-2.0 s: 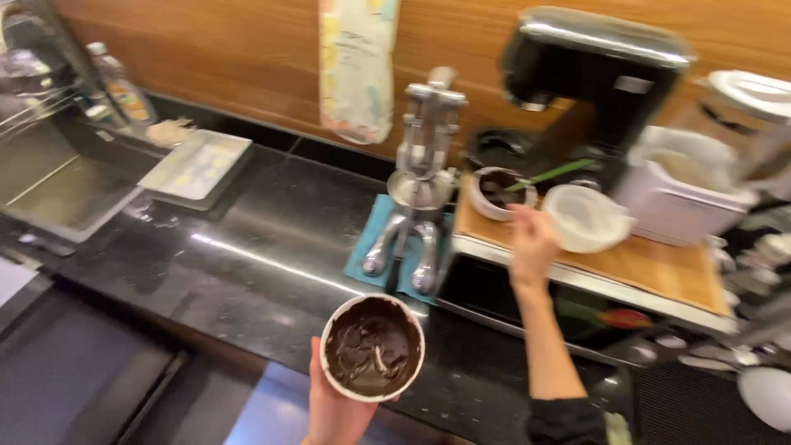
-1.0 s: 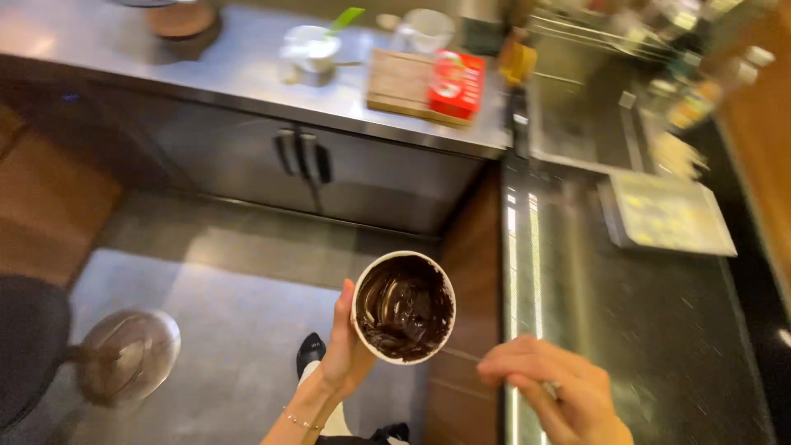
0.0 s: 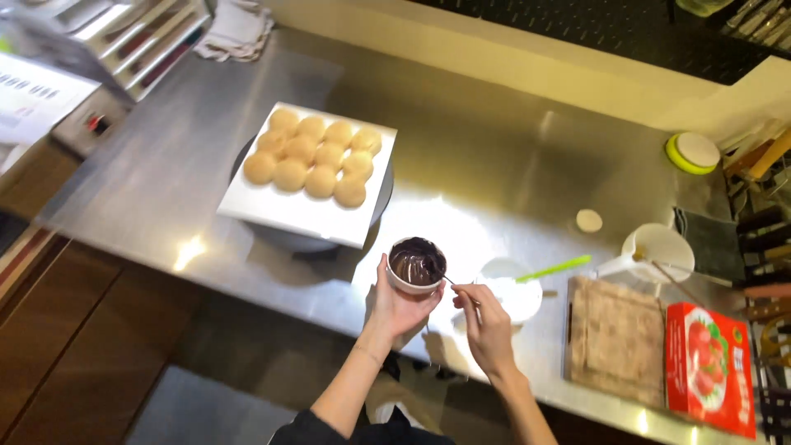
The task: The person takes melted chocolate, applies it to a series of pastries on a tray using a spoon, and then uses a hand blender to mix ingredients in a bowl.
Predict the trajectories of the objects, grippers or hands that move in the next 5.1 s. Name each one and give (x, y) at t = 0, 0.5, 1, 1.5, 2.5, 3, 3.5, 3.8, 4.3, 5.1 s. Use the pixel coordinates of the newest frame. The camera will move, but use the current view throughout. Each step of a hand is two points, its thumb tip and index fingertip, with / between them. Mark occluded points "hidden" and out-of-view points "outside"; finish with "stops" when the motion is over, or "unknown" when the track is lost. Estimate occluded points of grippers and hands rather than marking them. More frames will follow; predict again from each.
paper cup of melted chocolate: (415, 265) (422, 204) (413, 198) stops
long metal spoon: (452, 284) (440, 225) (419, 219) (455, 252) (306, 116) (284, 126) (291, 125) (304, 110) (344, 133) (422, 164)
round golden pastry: (283, 121) (283, 121) (283, 121) (282, 117) (262, 96) (242, 85) (240, 87) (232, 78) (246, 80) (284, 123)
left hand: (387, 253)/(432, 265) (400, 211)/(444, 234) (268, 182)/(257, 208) (281, 115)/(275, 102) (250, 87)/(263, 89) (222, 72)/(242, 80) (229, 74)/(244, 80) (224, 66)/(232, 71) (248, 78)/(244, 74) (284, 116)/(290, 116)
right hand: (462, 296)/(453, 289) (447, 235)/(442, 229) (431, 226)/(422, 226) (467, 279)/(464, 270) (327, 125)/(317, 127) (290, 138)/(282, 138) (299, 140)/(290, 135) (326, 114)/(315, 116) (369, 143)/(361, 144) (448, 183)/(437, 180)

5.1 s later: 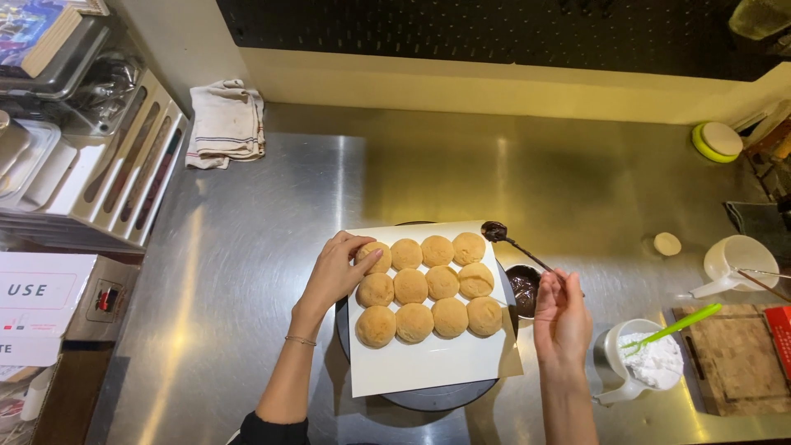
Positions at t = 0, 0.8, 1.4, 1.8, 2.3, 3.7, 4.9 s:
long metal spoon: (531, 256) (529, 318) (542, 308) (490, 270) (432, 274) (464, 245) (544, 315)
round golden pastry: (405, 255) (406, 249) (374, 187) (334, 209) (325, 219) (345, 201) hidden
left hand: (379, 254)/(375, 245) (418, 266)/(407, 242) (360, 174)/(377, 177) (316, 200)/(330, 197) (320, 215)/(320, 204) (354, 205)/(340, 181) (451, 249)/(438, 229)
right hand: (577, 276)/(558, 272) (547, 324)/(532, 321) (555, 335)/(554, 329) (541, 285)/(514, 280) (450, 292)/(437, 289) (508, 255)/(492, 255) (554, 319)/(545, 314)

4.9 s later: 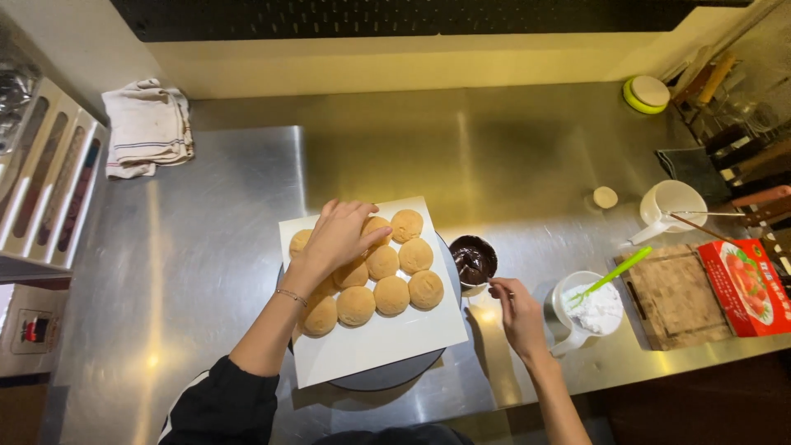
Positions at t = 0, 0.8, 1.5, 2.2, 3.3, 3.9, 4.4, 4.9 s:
long metal spoon: (489, 284) (500, 275) (413, 244) (408, 245) (461, 216) (504, 226) (482, 289) (512, 279)
round golden pastry: (377, 230) (337, 182) (281, 221) (320, 211) (366, 215) (370, 232) hidden hidden
round golden pastry: (407, 225) (407, 225) (407, 225) (407, 225) (407, 225) (407, 225) (410, 211) (413, 198)
left hand: (389, 231)/(377, 213) (324, 161)/(338, 171) (270, 209)/(284, 201) (336, 203)/(330, 198) (383, 229)/(369, 200) (379, 216)/(371, 217) (425, 230)/(406, 207) (427, 200)/(406, 188)
right hand: (499, 286)/(490, 283) (531, 302)/(523, 295) (436, 249)/(421, 252) (429, 252)/(414, 254) (501, 229)/(485, 227) (546, 243)/(529, 240) (494, 294)/(486, 290) (547, 293)/(529, 288)

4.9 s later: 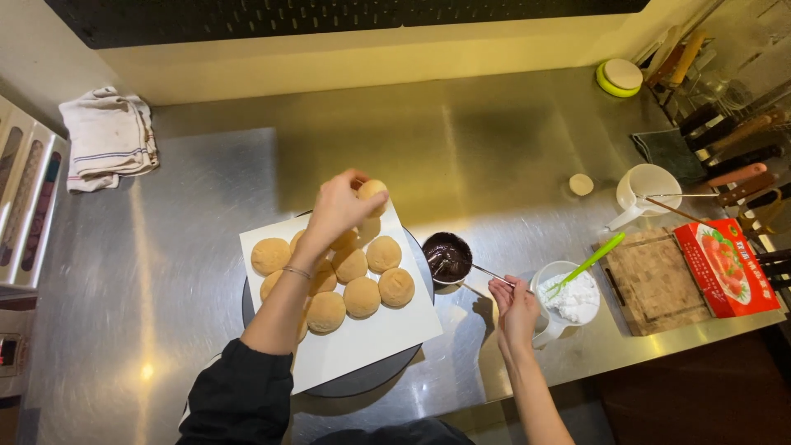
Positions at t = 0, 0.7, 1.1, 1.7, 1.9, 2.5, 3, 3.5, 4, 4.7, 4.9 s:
long metal spoon: (486, 271) (461, 235) (401, 238) (406, 232) (424, 225) (445, 214) (458, 222) (486, 232) (497, 240) (475, 264) (456, 285)
round golden pastry: (372, 195) (282, 179) (268, 186) (298, 186) (320, 186) (369, 217) (369, 223) (374, 222) (376, 224) (371, 238) (371, 238)
left hand: (389, 196)/(370, 185) (298, 167)/(299, 156) (300, 174)/(293, 164) (328, 183)/(314, 166) (345, 185)/(324, 167) (384, 229)/(372, 203) (379, 220)/(372, 210) (383, 233)/(383, 210) (387, 226)/(383, 211) (259, 224)/(259, 206) (265, 306)/(242, 289)
right hand: (520, 283)/(504, 278) (513, 243)/(489, 243) (426, 243)/(411, 248) (436, 235)/(419, 240) (461, 227)/(443, 228) (475, 234)/(465, 232) (489, 244)/(478, 241) (515, 258)/(503, 254) (526, 268)/(515, 263) (496, 268)/(483, 267) (468, 293)/(461, 286)

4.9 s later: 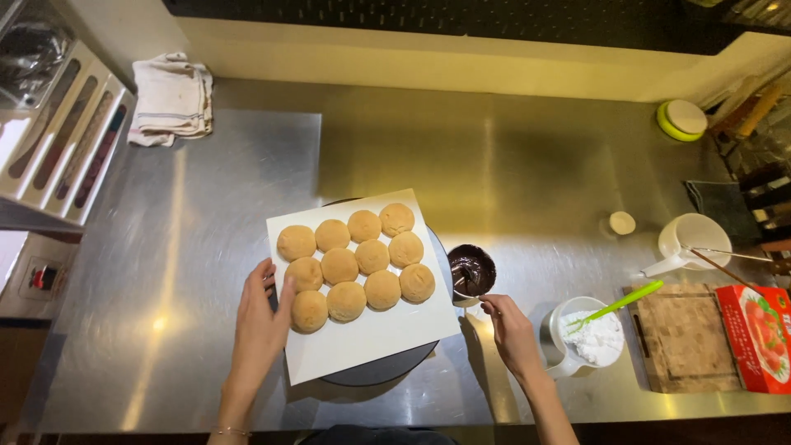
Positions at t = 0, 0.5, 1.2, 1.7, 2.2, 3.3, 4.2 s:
long metal spoon: (476, 298) (515, 285) (508, 247) (328, 274) (326, 276) (379, 237) (458, 246)
round golden pastry: (304, 274) (308, 270) (255, 239) (251, 257) (251, 259) (258, 245) (292, 263)
left hand: (289, 281)/(270, 261) (326, 280)/(286, 248) (253, 235)/(261, 232) (244, 246)/(276, 252) (247, 250)/(276, 255) (275, 247)/(255, 228) (316, 264)/(283, 238)
right hand: (487, 308)/(480, 300) (550, 295)/(533, 292) (541, 280)/(530, 273) (348, 285)/(336, 282) (352, 287)/(337, 286) (428, 249)/(412, 248) (506, 270)/(488, 263)

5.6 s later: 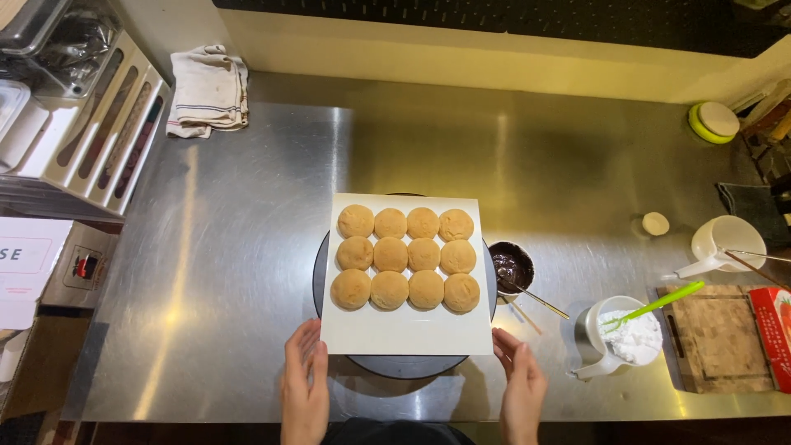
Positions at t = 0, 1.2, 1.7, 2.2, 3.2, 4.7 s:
long metal spoon: (534, 297) (534, 297) (520, 296) (527, 287) (376, 316) (389, 295)
round golden pastry: (351, 288) (351, 288) (350, 274) (346, 274) (271, 277) (241, 287)
left hand: (319, 344)/(314, 323) (368, 302)/(335, 253) (366, 295)/(338, 261) (356, 297)/(335, 257) (286, 289)/(269, 262) (256, 301)/(233, 271)
right hand: (525, 346)/(498, 333) (528, 321)/(537, 319) (522, 298)/(512, 295) (558, 315)/(546, 306) (410, 341)/(394, 332) (434, 310)/(417, 304)

